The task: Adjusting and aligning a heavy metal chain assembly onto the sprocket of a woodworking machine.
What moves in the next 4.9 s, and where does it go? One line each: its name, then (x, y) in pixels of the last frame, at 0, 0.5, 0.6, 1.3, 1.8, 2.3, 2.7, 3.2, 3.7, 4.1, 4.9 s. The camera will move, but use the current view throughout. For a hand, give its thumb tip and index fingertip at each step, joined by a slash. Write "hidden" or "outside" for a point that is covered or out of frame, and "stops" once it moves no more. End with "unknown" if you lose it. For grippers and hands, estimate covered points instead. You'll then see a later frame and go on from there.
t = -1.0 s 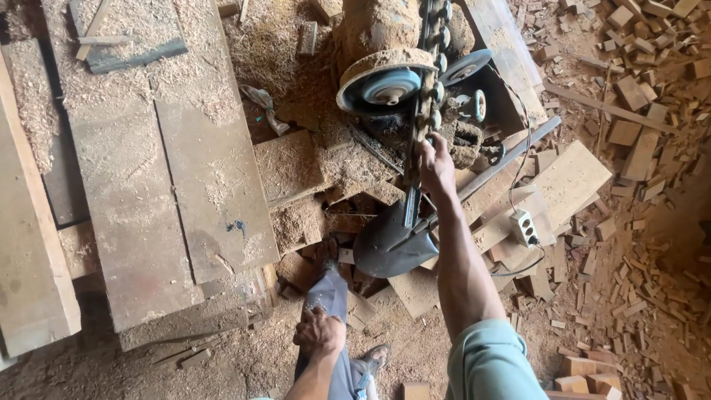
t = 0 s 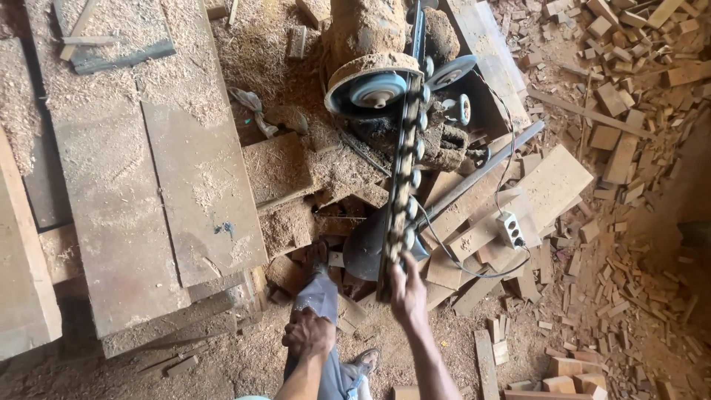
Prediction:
long chain-like metal clamp bar with knobs: (408, 178) (417, 75) (415, 75) (400, 216) (413, 108) (413, 104) (400, 221) (410, 123) (415, 90) (402, 213) (416, 74)
right hand: (400, 267)/(402, 251) (412, 144)/(416, 135) (412, 145)/(416, 136) (393, 310)/(395, 292) (409, 185)/(412, 174) (410, 183)/(410, 174) (392, 315)/(393, 298) (406, 206)/(407, 194) (411, 168)/(413, 159) (394, 307)/(393, 292) (412, 149)/(415, 139)

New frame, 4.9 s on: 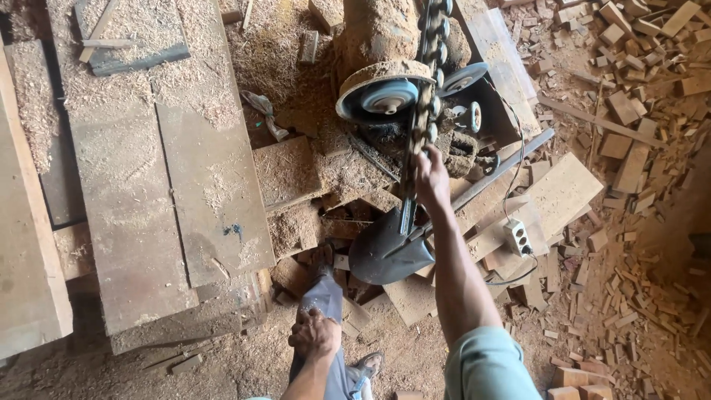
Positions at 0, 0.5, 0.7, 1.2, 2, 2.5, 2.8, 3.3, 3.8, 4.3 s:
long chain-like metal clamp bar with knobs: (429, 81) (421, 156) (412, 215) (421, 142) (419, 161) (417, 181) (427, 107) (426, 108) (413, 220) (409, 231)
left hand: (326, 320)/(315, 317) (328, 323)/(311, 319) (326, 320)/(313, 322) (327, 319)/(316, 318) (326, 324)/(310, 319) (329, 320)/(313, 317) (325, 320)/(315, 315) (325, 328)/(312, 323) (352, 353)/(337, 346) (390, 342)/(419, 355)
right hand: (423, 156)/(426, 146) (411, 241)/(414, 228) (401, 311)/(403, 293) (414, 225)/(414, 212) (411, 250)/(413, 235) (407, 271)/(409, 255) (420, 182)/(422, 172) (421, 185)/(421, 175) (402, 312)/(399, 296) (395, 330)/(401, 332)

